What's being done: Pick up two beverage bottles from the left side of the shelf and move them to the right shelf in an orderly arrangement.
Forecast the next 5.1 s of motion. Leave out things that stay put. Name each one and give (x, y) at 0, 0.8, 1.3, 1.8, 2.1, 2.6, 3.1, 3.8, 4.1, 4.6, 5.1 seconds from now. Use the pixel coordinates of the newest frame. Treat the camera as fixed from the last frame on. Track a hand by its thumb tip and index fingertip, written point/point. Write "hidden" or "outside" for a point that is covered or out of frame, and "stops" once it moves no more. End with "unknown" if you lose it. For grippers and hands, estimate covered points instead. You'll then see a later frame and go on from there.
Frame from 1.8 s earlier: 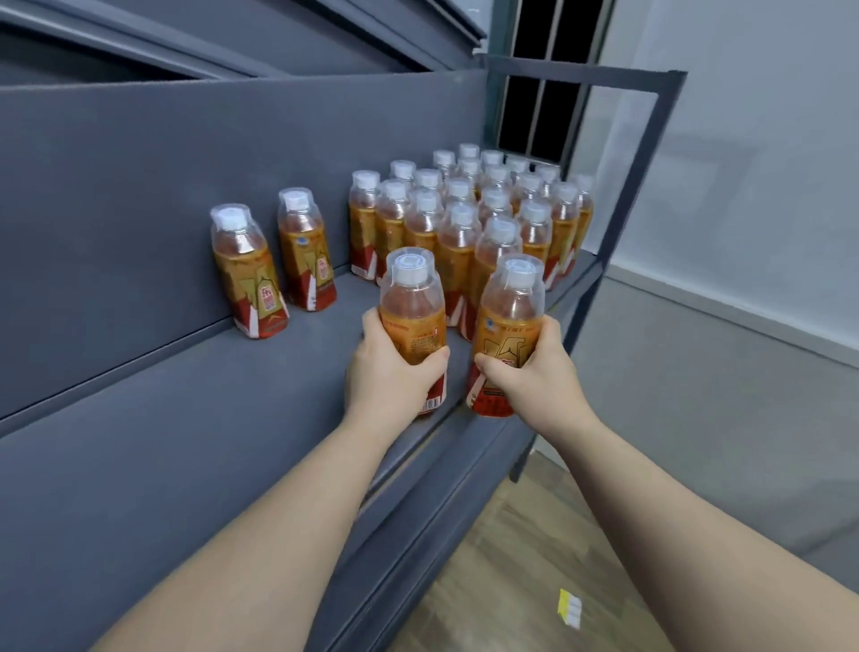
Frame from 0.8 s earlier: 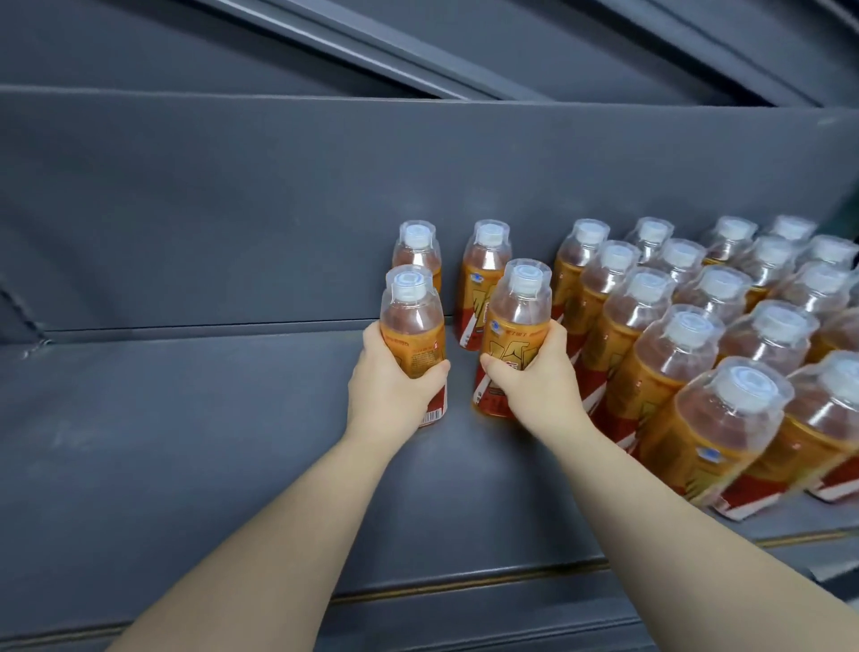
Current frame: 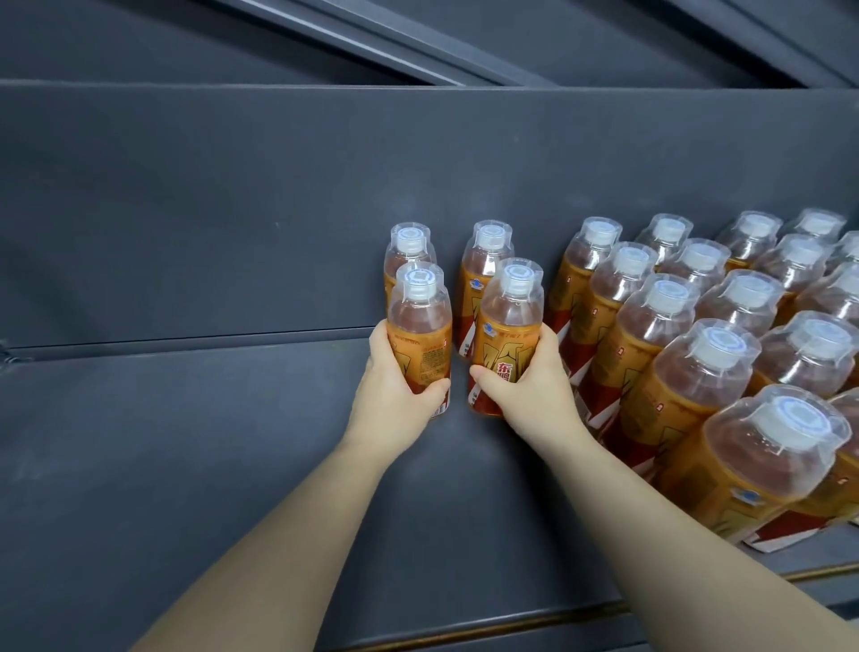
orange drink bottle with clear cap: (507, 336) (502, 329) (497, 321) (497, 322) (498, 321) (499, 321) (497, 320) (497, 320) hidden hidden hidden
left hand: (451, 380)/(399, 322) (444, 382)/(383, 333) (449, 370)/(386, 333) (452, 368)/(387, 336) (450, 368)/(388, 338) (450, 374)/(386, 336) (403, 417)/(359, 374) outside outside unknown
right hand: (471, 367)/(521, 318) (468, 367)/(516, 330) (470, 361)/(511, 323) (470, 362)/(510, 327) (471, 363)/(509, 329) (462, 364)/(516, 327) (439, 417)/(444, 397) outside/(70, 533) outside unknown

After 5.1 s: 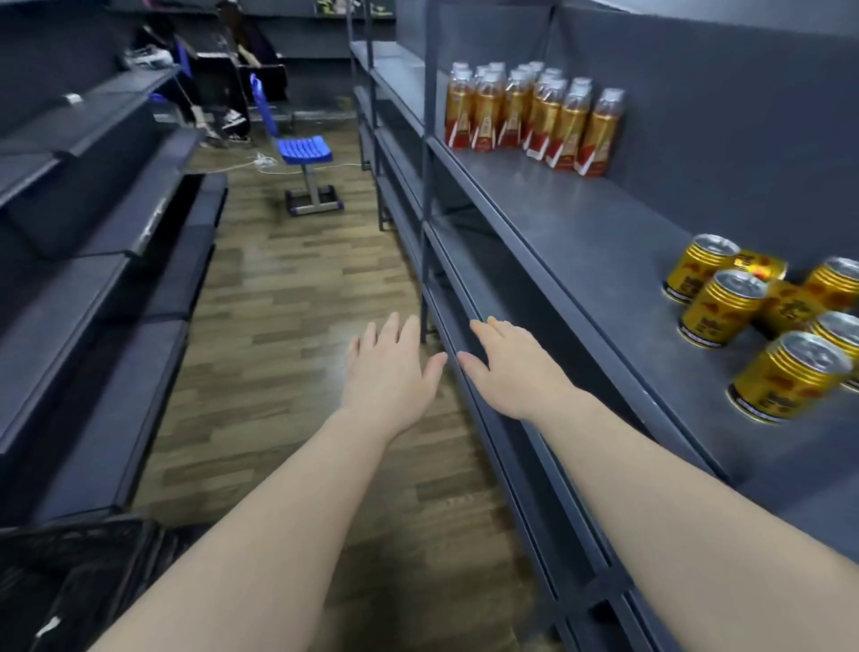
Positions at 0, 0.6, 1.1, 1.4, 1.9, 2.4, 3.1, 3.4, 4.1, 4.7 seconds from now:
orange drink bottle with clear cap: (459, 110) (459, 110) (459, 110) (459, 110) (459, 110) (459, 110) (462, 107) (462, 108) (505, 115) (560, 149)
orange drink bottle with clear cap: (486, 112) (486, 112) (486, 112) (486, 112) (486, 112) (486, 112) (489, 112) (488, 111) (531, 112) (588, 156)
left hand: (439, 352)/(409, 318) (388, 248)/(372, 227) (384, 209)/(373, 193) (396, 180)/(384, 165) (443, 158)/(434, 144) (466, 140)/(452, 121) (469, 126)/(454, 108) (469, 124)/(455, 109) (509, 133)/(501, 116) (557, 170)/(563, 148)
right hand: (463, 352)/(475, 325) (411, 246)/(426, 228) (402, 201)/(418, 187) (409, 175)/(423, 165) (459, 155)/(472, 148) (482, 142)/(500, 134) (474, 128)/(498, 118) (474, 124)/(498, 116) (516, 125)/(544, 116) (571, 167)/(613, 167)

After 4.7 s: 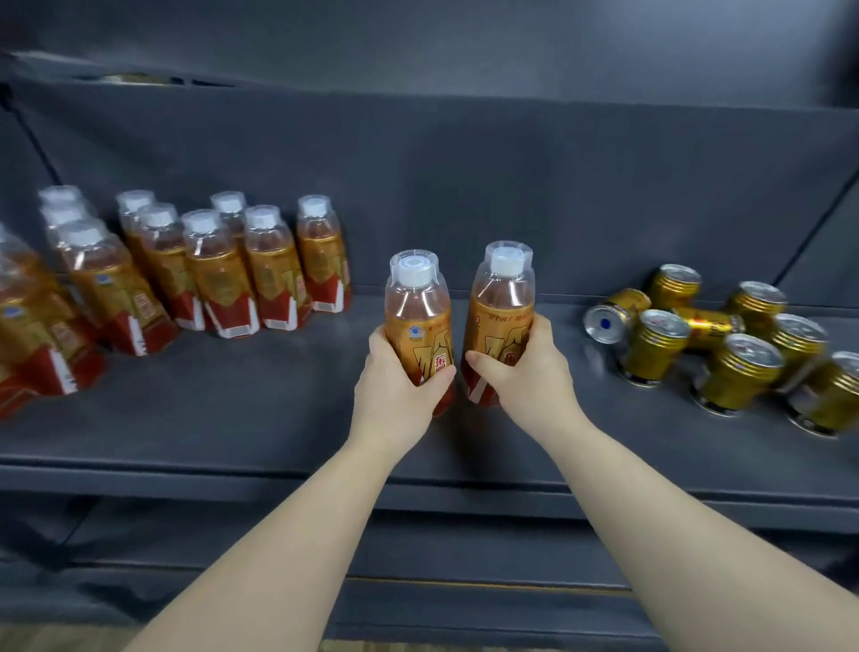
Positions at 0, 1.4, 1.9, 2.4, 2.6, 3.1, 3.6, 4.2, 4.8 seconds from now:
orange drink bottle with clear cap: (419, 331) outside outside outside outside outside outside outside outside
orange drink bottle with clear cap: (499, 323) outside hidden hidden hidden hidden hidden outside outside
left hand: (452, 363)/(399, 322) outside outside outside outside outside outside outside outside
right hand: (472, 347)/(515, 311) outside unknown

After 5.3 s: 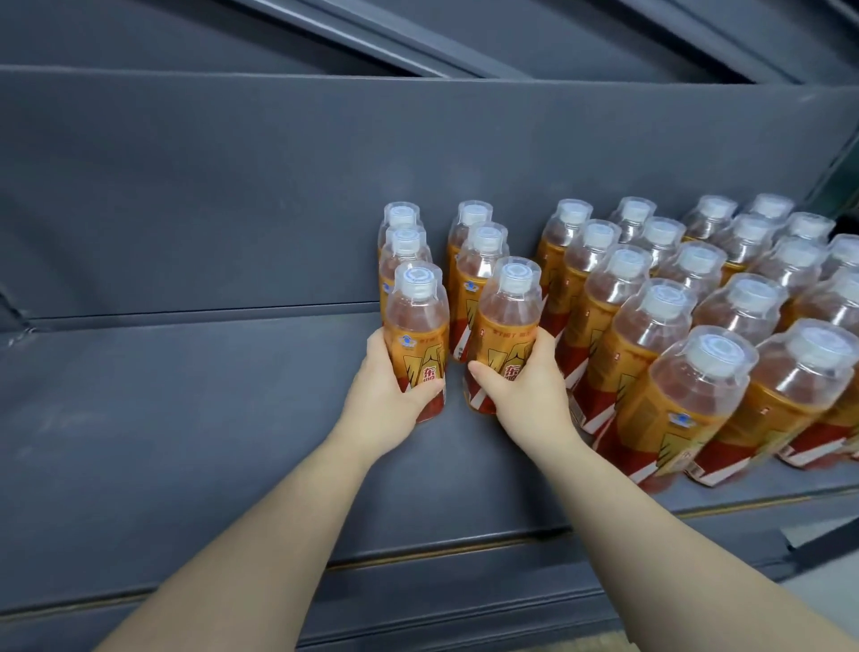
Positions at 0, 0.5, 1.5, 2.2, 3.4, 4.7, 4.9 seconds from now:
orange drink bottle with clear cap: (416, 340) (415, 341) (414, 332) (415, 332) (368, 371) hidden hidden
orange drink bottle with clear cap: (505, 335) (506, 336) (498, 327) (501, 327) (451, 374) hidden hidden
left hand: (441, 378)/(401, 329) (436, 381)/(394, 337) (426, 372)/(393, 328) (427, 377)/(391, 329) (162, 544)/(133, 468) unknown
right hand: (472, 360)/(518, 323) (473, 367)/(514, 338) (468, 359)/(509, 329) (465, 358)/(509, 329) (205, 513)/(246, 438) unknown

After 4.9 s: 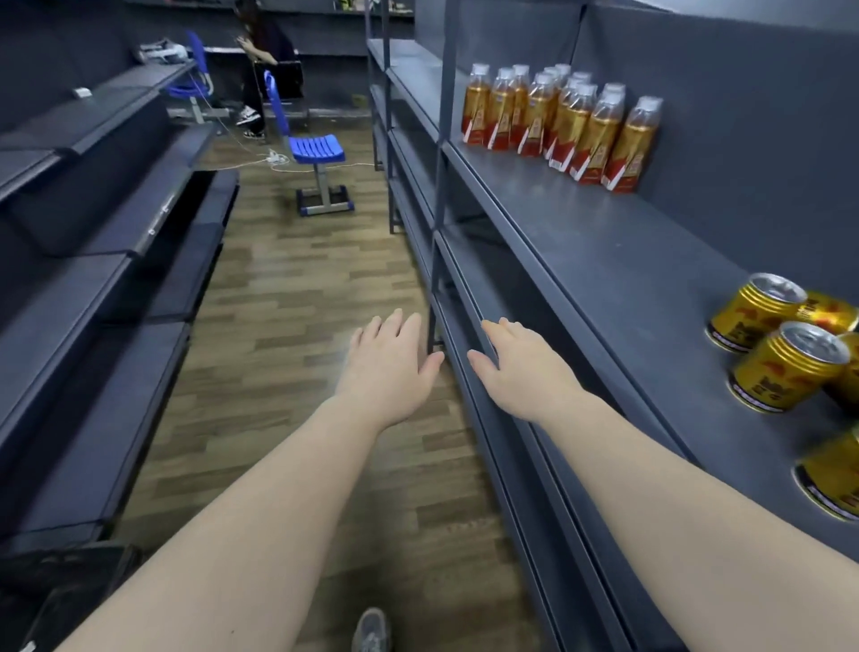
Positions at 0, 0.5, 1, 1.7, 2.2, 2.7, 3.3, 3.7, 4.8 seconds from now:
left hand: (435, 352)/(413, 328) (405, 246)/(393, 221) (411, 202)/(402, 184) (500, 162)/(498, 146) (549, 154)/(554, 138) (574, 143)/(566, 125) (573, 145)/(566, 128) stops
right hand: (477, 351)/(489, 336) (429, 246)/(446, 232) (431, 192)/(442, 179) (520, 162)/(536, 155) (572, 164)/(590, 160) (579, 153)/(617, 147) (579, 150)/(613, 148) (572, 151)/(605, 146) (572, 152)/(606, 147)

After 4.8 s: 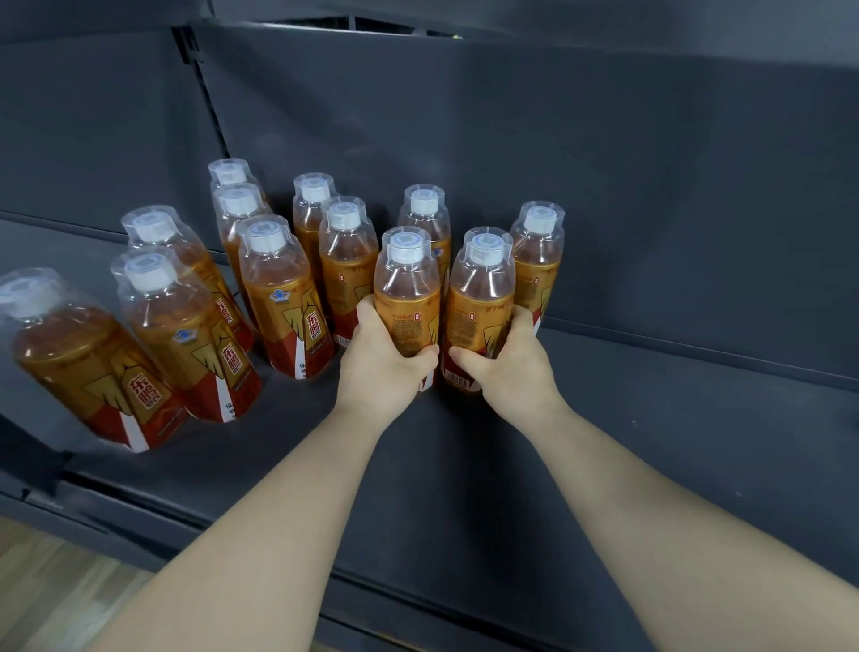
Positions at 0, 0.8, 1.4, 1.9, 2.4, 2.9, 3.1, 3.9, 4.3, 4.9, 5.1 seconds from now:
orange drink bottle with clear cap: (408, 305) (698, 386) outside hidden hidden hidden hidden hidden hidden hidden hidden
orange drink bottle with clear cap: (479, 308) (853, 452) hidden hidden hidden hidden hidden hidden hidden hidden hidden
left hand: (437, 343)/(385, 296) (727, 455)/(673, 358) outside unknown
right hand: (452, 345)/(492, 304) (747, 464)/(854, 446) unknown

